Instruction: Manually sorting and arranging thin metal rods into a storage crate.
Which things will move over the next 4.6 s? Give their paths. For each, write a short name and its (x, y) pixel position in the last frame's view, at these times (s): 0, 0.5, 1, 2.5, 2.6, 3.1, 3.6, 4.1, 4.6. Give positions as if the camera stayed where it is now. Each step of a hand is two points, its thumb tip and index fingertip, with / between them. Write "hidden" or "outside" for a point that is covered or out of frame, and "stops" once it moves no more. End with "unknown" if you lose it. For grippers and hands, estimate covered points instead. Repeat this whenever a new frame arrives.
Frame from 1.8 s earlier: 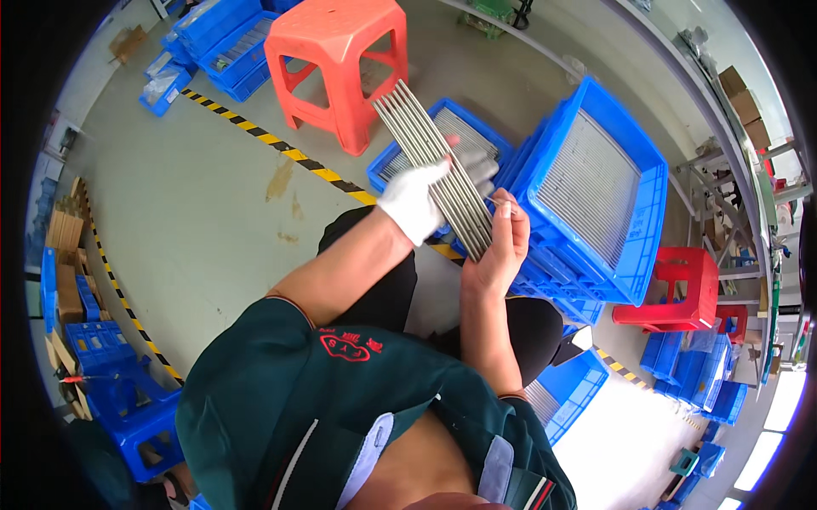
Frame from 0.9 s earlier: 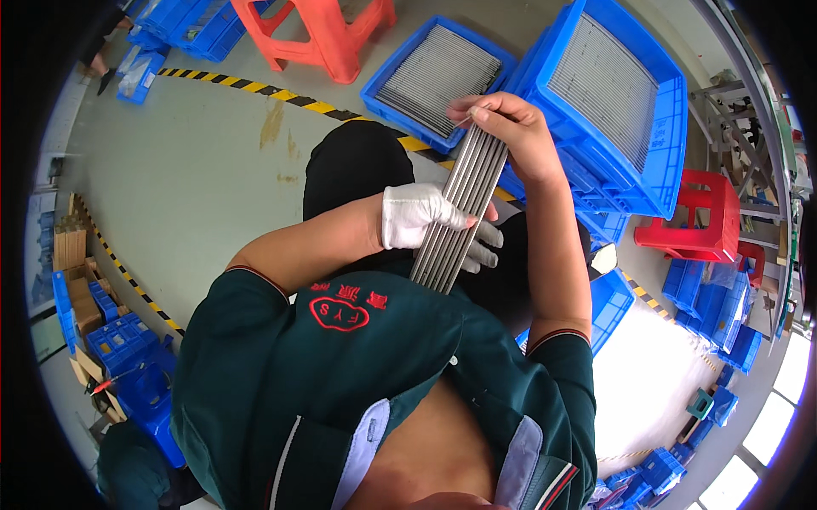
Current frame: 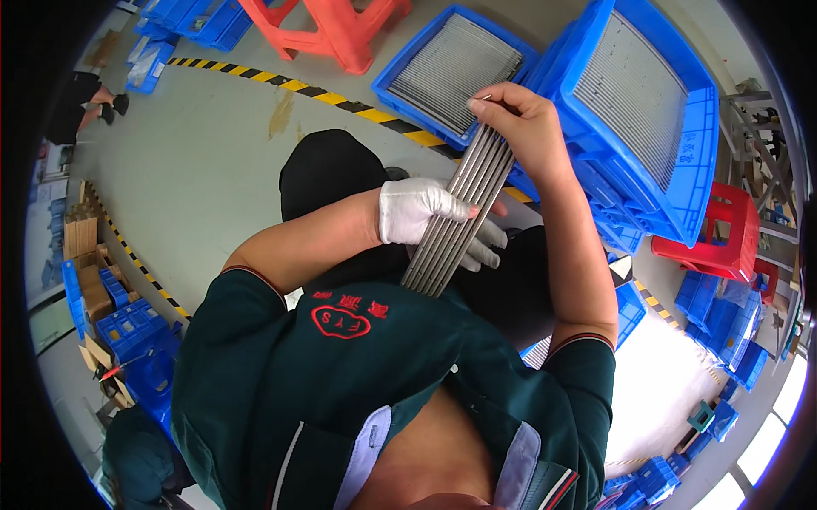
bundle of thin metal rods: (460, 210) (458, 205) (451, 204) (448, 201) (449, 201) (449, 201) (449, 199) (437, 165) (449, 165)
small metal pin: (483, 98) (467, 103) (470, 97) (477, 96) (478, 97) (485, 103) (492, 105) (489, 118) (468, 138)
left hand: (480, 206)/(504, 213) (472, 204)/(498, 210) (466, 201)/(493, 207) (465, 206)/(492, 201) (466, 206)/(492, 200) (467, 205)/(488, 199) (468, 202)/(486, 198) (454, 162)/(470, 152) (467, 166)/(479, 155)
right hand: (476, 104)/(475, 99) (481, 102)/(479, 100) (473, 99)/(470, 96) (478, 103)/(475, 99) (477, 103)/(475, 100) (485, 104)/(482, 103) (486, 106)/(484, 106) (497, 121)/(500, 116) (480, 137)/(481, 134)

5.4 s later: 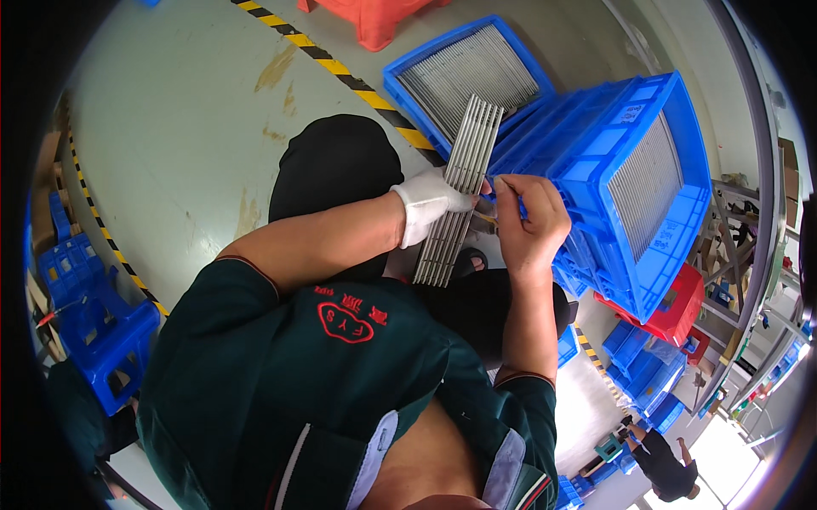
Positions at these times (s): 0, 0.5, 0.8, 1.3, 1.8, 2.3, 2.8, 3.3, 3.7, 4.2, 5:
small metal pin: (492, 177) (483, 175) (488, 176) (486, 175) (484, 175) (474, 177) (472, 178) (478, 175) (472, 176) (466, 174) (464, 174)
right hand: (502, 184)/(504, 182) (493, 184)/(498, 178) (498, 183)/(502, 180) (484, 184)/(483, 181) (493, 179)/(498, 178) (486, 183)/(491, 179) (487, 185)/(488, 181) (489, 180)/(493, 177) (486, 185)/(488, 178) (481, 178)/(484, 174) (480, 179)/(482, 174)

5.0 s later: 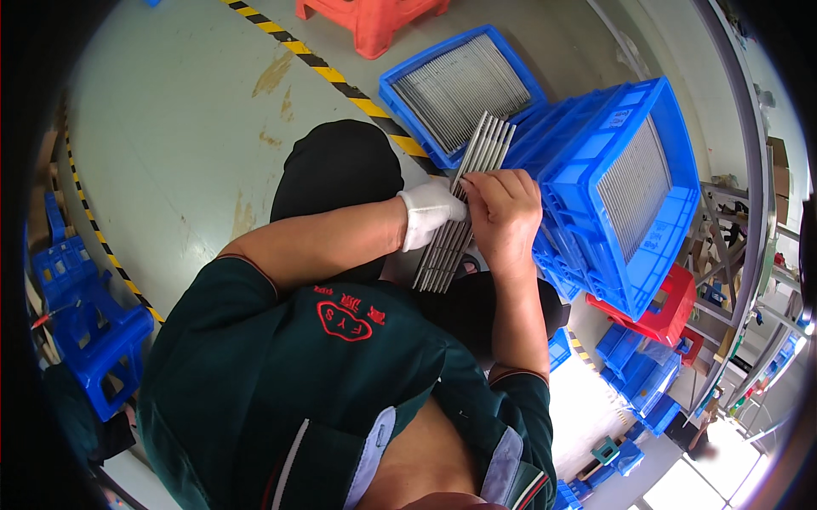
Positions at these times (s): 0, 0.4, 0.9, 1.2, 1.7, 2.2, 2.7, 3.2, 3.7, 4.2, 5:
bundle of thin metal rods: (463, 201) (464, 203) (465, 203) (458, 186) (451, 167) (451, 170) stops
small metal pin: (460, 180) (473, 175) (461, 177) (497, 178) (477, 179) (468, 180) (470, 180) (467, 180) (461, 184) (465, 181) (458, 185)
left hand: (475, 210)/(484, 203) (480, 211)/(490, 202) (480, 211)/(489, 199) (477, 175)/(488, 180) (449, 128)/(474, 150) (467, 158)/(476, 154) (466, 153)/(476, 155) (466, 154)/(479, 157) stops
right hand: (474, 184)/(477, 179) (482, 183)/(485, 179) (474, 184)/(477, 176) (504, 186)/(508, 180) (493, 185)/(495, 181) (482, 188)/(484, 184) (482, 186)/(485, 185) (477, 188)/(481, 184) stops

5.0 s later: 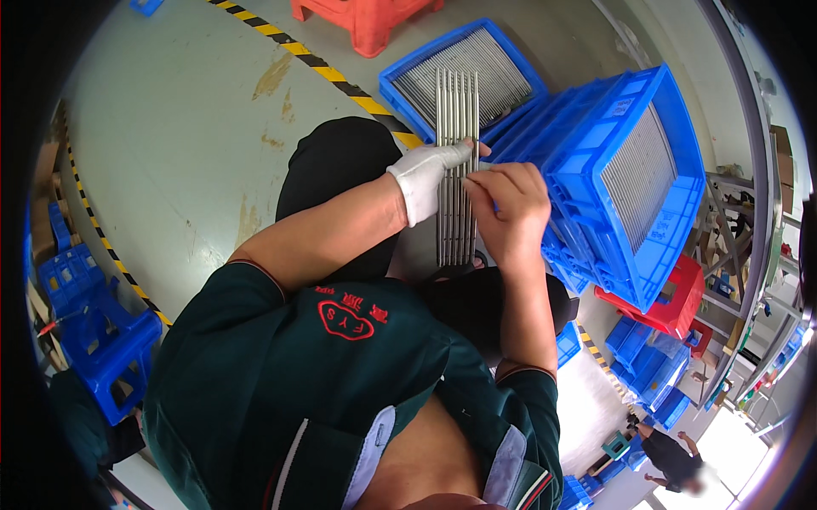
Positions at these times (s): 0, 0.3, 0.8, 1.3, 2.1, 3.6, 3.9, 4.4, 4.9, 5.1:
bundle of thin metal rods: (457, 167) (457, 167) (460, 167) (458, 167) (460, 167) (446, 152) stops
small metal pin: (461, 177) (461, 175) (460, 177) (451, 178) (452, 178) (480, 193) (473, 194) (461, 197) stops
left hand: (466, 143)/(485, 152) (465, 142)/(485, 150) (467, 143)/(489, 152) (468, 141)/(485, 152) (468, 144)/(487, 154) (460, 137)/(471, 131) stops
right hand: (477, 183)/(478, 177) (473, 181)/(478, 176) (471, 184)/(476, 178) (466, 183)/(469, 174) (465, 185)/(468, 176) (487, 200)/(491, 196) (485, 199)/(489, 194) (477, 203)/(479, 199) stops

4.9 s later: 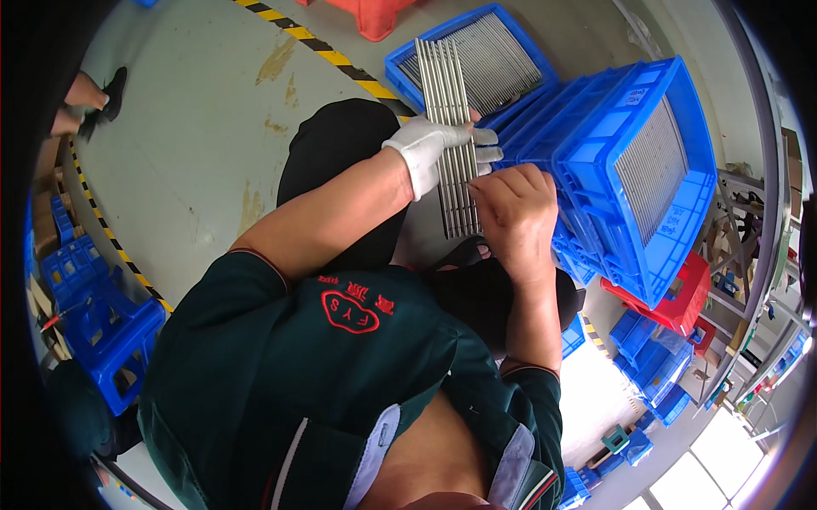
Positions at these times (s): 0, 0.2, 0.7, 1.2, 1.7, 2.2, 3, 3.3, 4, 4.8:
right hand: (481, 189)/(484, 185) (482, 185)/(485, 182) (481, 186)/(486, 182) (483, 187)/(487, 181) (478, 189)/(481, 183) (483, 189)/(489, 184) (480, 187)/(484, 181) (475, 186)/(478, 180) (475, 189)/(480, 182) (462, 186)/(466, 179)

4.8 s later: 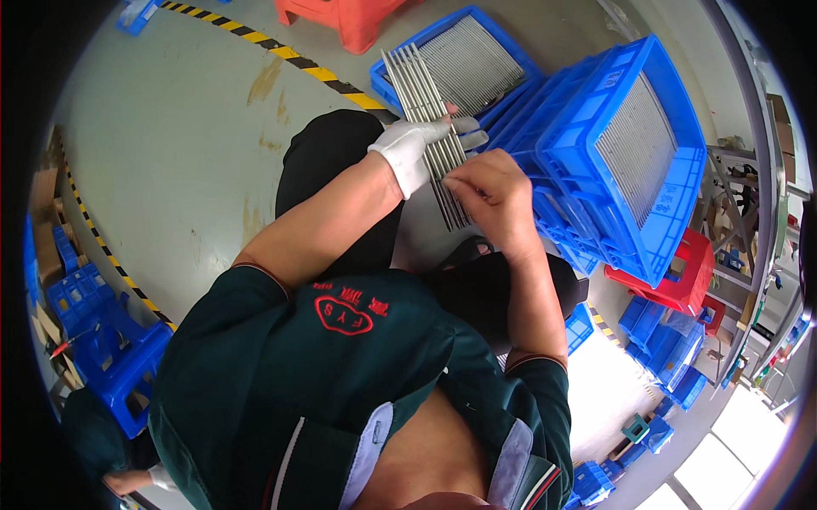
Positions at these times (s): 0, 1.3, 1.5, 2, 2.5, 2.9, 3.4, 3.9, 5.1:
bundle of thin metal rods: (430, 135) (699, 142) (655, 103) (642, 97) stops
left hand: (447, 117)/(459, 108) (692, 163)/(688, 138) (654, 124)/(649, 103) (651, 120)/(653, 102) (638, 109)/(648, 103) (646, 110)/(651, 103) (642, 128)/(647, 100) (646, 132)/(650, 101) (644, 112)/(644, 109)
right hand: (453, 184)/(456, 177) (507, 278)/(514, 275) (518, 288)/(524, 287) (531, 300)/(535, 294) (530, 301)/(534, 295) (531, 306)/(535, 301) (531, 307)/(534, 303) (529, 305)/(532, 300) (522, 303)/(525, 299)

